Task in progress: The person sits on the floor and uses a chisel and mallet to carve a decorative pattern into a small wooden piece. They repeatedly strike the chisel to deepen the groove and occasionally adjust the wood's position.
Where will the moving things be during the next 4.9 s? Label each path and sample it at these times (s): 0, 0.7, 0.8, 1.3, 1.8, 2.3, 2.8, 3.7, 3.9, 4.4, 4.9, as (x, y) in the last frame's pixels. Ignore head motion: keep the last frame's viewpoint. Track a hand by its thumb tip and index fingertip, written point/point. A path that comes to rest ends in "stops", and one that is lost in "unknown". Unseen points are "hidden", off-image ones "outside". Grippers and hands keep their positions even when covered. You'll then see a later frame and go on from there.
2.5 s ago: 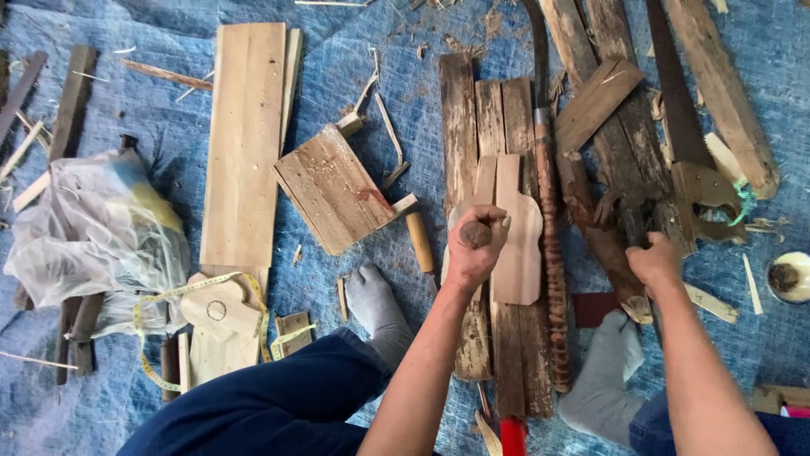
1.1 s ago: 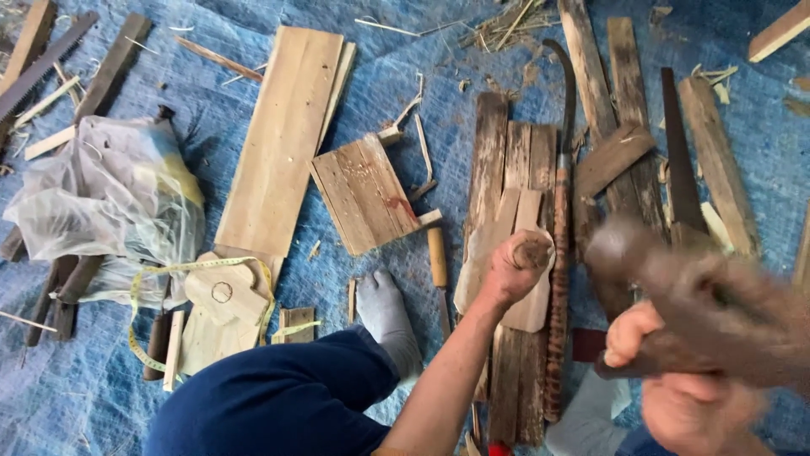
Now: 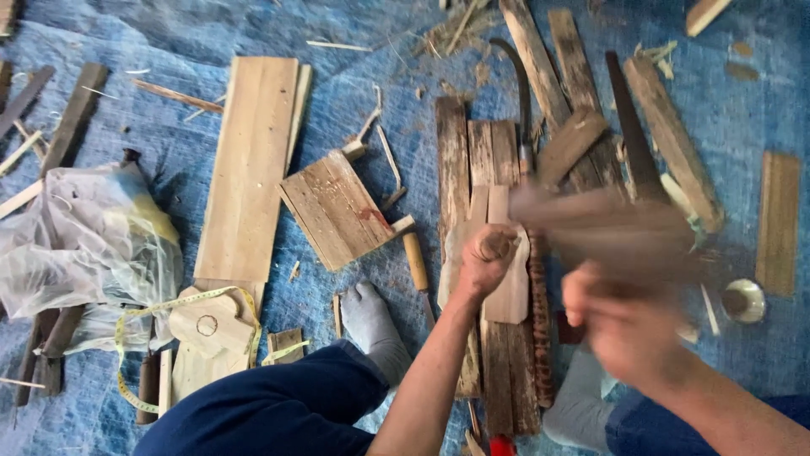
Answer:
claw hammer with dark handle: (607, 260) (753, 291) (599, 261) (719, 223) (590, 232) (597, 245) (588, 269) (608, 261) (615, 262) stops
chisel with dark brown wooden handle: (491, 246) (503, 244) (506, 247) (502, 241) (508, 242) (509, 244) (509, 249) (509, 236) (524, 236) (565, 224) (564, 224)
left hand: (515, 246)/(517, 234) (521, 242)/(522, 236) (525, 248)/(525, 241) (522, 242)/(521, 236) (523, 245)/(525, 239) (525, 246)/(523, 237) (521, 254)/(521, 252) (547, 240)/(528, 214) (566, 247)/(531, 197) (503, 266)/(496, 255) (495, 281)/(491, 277)
right hand: (575, 280)/(557, 256) outside/(684, 302) (573, 286)/(512, 234) (735, 290)/(660, 265) (590, 251)/(577, 257) (587, 266)/(584, 266) (590, 308)/(574, 288) (596, 236)/(617, 225) (524, 256)/(527, 210) (550, 227)/(555, 232) (546, 230)/(549, 220)

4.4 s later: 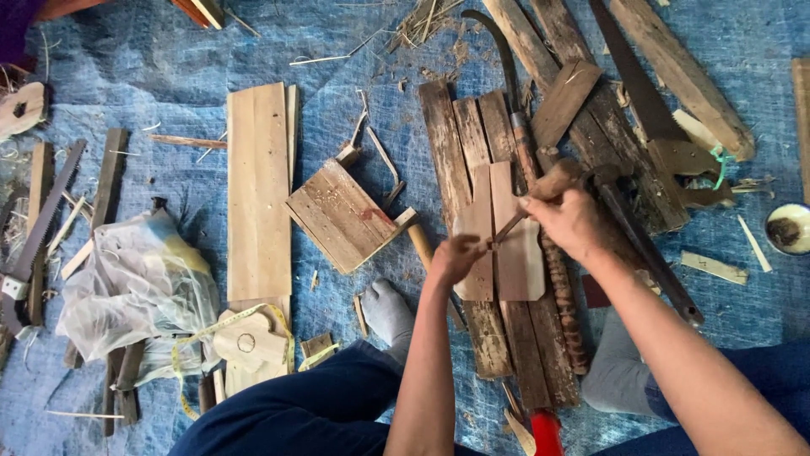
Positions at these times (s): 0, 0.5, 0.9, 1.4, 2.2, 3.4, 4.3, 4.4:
claw hammer with dark handle: (629, 228) (629, 228) (629, 228) (629, 228) (629, 228) (607, 214) (556, 212) (545, 229)
chisel with dark brown wooden handle: (538, 196) (532, 198) (503, 203) (553, 196) (516, 200) (469, 208) (484, 207) (478, 209)
guitar-shaped wooden piece with a hole: (499, 237) (492, 232) (485, 225) (482, 221) (481, 222) (489, 232) stops
left hand: (491, 250)/(485, 240) (493, 266)/(489, 262) (504, 266)/(486, 252) (496, 262)/(481, 244) (495, 266)/(481, 248) (500, 195)/(486, 201) (508, 205)/(494, 211) (506, 206)/(498, 199)
right hand: (521, 203)/(530, 207) (514, 207)/(516, 196) (482, 213)/(490, 209) (548, 185)/(563, 188) (498, 209)/(506, 196) (565, 198)/(572, 181) (530, 235)/(529, 196) (522, 250)/(528, 198)

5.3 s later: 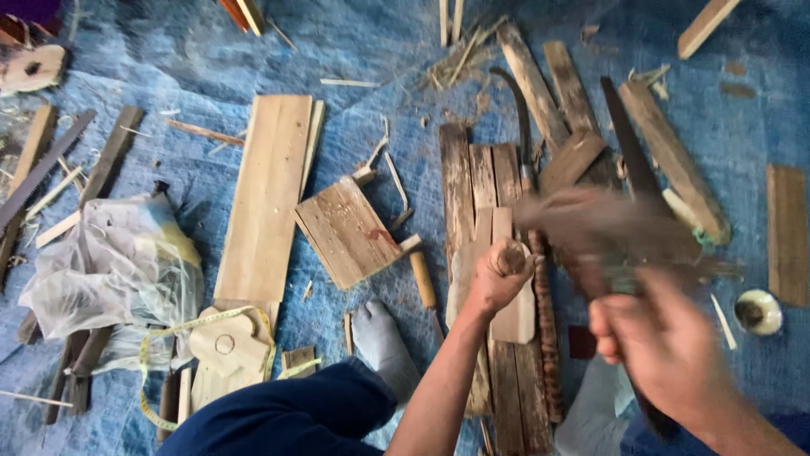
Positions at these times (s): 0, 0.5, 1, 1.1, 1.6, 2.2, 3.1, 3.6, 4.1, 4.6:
claw hammer with dark handle: (614, 272) (594, 274) (648, 274) (610, 298) (601, 239) (614, 268) stops
chisel with dark brown wooden handle: (510, 260) (507, 259) (508, 259) (514, 259) (505, 254) (509, 251) (566, 238) (553, 234) (537, 241) (517, 249)
left hand: (536, 259)/(520, 261) (536, 258)/(518, 260) (544, 257)/(526, 261) (537, 263)/(522, 267) (535, 255)/(519, 256) (546, 253)/(524, 259) (497, 319)/(488, 296) (488, 308)/(492, 288) stops
right hand: (615, 295)/(600, 294) (576, 284)/(572, 299) (598, 297)/(592, 301) (576, 298)/(578, 284) (586, 242)/(610, 242) (533, 278)/(534, 244) (547, 233)/(556, 234) (523, 240)/(535, 223) (525, 245)/(535, 229) (500, 258)/(510, 241)

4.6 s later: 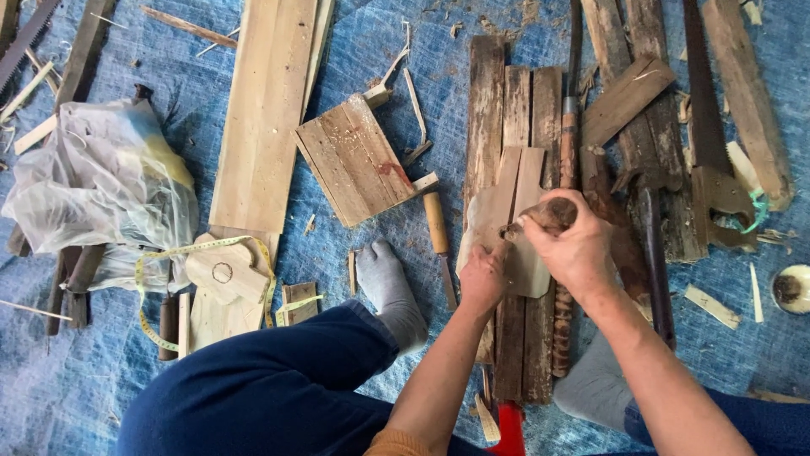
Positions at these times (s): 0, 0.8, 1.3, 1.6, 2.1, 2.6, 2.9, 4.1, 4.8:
claw hammer with dark handle: (654, 247) (654, 247) (654, 247) (654, 247) (654, 247) (654, 247) (654, 247) (654, 247) (639, 217)
chisel with dark brown wooden handle: (549, 215) (587, 199) (578, 201) (564, 209) (569, 194) (586, 202) (579, 207) (526, 228) (513, 226)
left hand: (497, 268)/(506, 254) (509, 278)/(503, 240) (498, 264)/(508, 246) (499, 265)/(508, 246) (503, 274)/(508, 247) (503, 275)/(505, 241) (494, 263)/(506, 251) (571, 223)/(552, 221) (553, 227)/(531, 224)
right hand: (527, 223)/(543, 204) (596, 188)/(601, 185) (562, 199)/(583, 192) (542, 213)/(561, 197) (545, 199)/(558, 197) (584, 197)/(591, 194) (552, 207)/(575, 194) (515, 229)/(522, 214) (627, 223)/(640, 225)

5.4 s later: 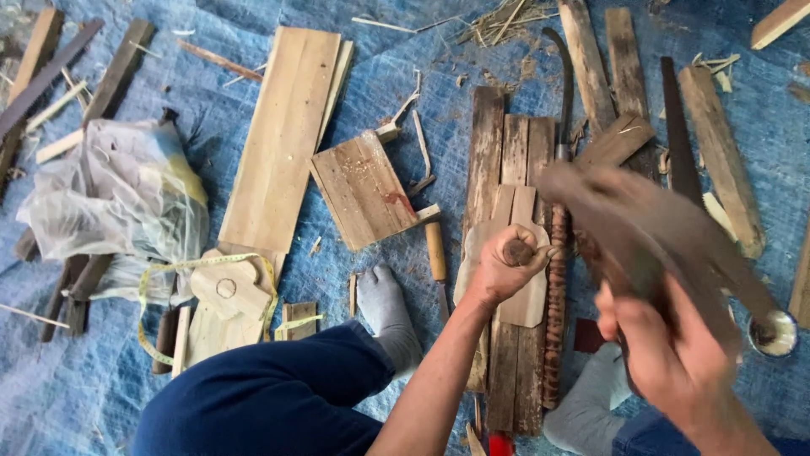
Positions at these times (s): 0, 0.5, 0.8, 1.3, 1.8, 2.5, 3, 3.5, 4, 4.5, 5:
claw hammer with dark handle: (639, 260) (612, 288) (590, 289) (593, 281) (731, 330) (625, 288) (686, 274) (640, 266) (616, 245) (634, 263) (643, 294)
chisel with dark brown wooden handle: (515, 251) (522, 248) (521, 247) (522, 253) (529, 255) (531, 247) (530, 250) (532, 248) (528, 250) (536, 253) (583, 251)
left hand: (554, 252)/(531, 251) (547, 258)/(527, 264) (550, 252)/(546, 244) (558, 256)/(563, 242) (559, 255)/(545, 257) (560, 251)/(544, 250) (558, 252)/(542, 252) (563, 251)/(550, 252) (552, 257)/(541, 251) (567, 260)/(545, 252) (579, 270)/(549, 229)
right hand: (621, 305)/(600, 282) (610, 328)/(620, 268) (588, 329)/(604, 281) (592, 322)/(590, 322) (717, 408)/(660, 369) (616, 316)/(596, 259) (685, 327)/(651, 273) (636, 310)/(622, 263) (616, 256)/(627, 244) (629, 271)/(649, 258) (549, 256)/(553, 260)

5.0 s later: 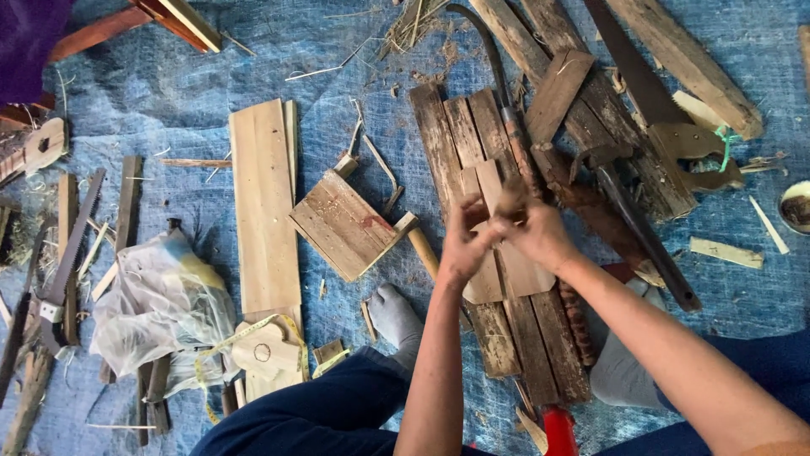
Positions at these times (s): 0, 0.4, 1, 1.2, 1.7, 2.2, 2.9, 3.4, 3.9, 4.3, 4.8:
chisel with dark brown wooden handle: (509, 205) (585, 192) (566, 181) (553, 204) stops
guitar-shaped wooden piece with a hole: (504, 241) (502, 235) (506, 232) (503, 234) (500, 239) (496, 241) (497, 236) (494, 230) (492, 227) stops
left hand: (510, 225)/(479, 195) (466, 259)/(457, 256) (483, 266)/(463, 257) (484, 267)/(465, 261) (505, 282)/(485, 274) (495, 277)/(488, 270) (499, 268)/(488, 264) (489, 268)/(450, 251) (479, 262)/(462, 243) (479, 261)/(463, 241) (461, 258)/(458, 252)
right hand: (487, 221)/(499, 222) (571, 181)/(577, 189) (572, 197)/(586, 174) (531, 240)/(543, 235) (531, 260)/(543, 254) (532, 265)/(541, 259) (523, 254)/(534, 255) (525, 243)/(536, 251) (520, 247)/(539, 238) (515, 245)/(541, 235) (499, 268)/(505, 269)

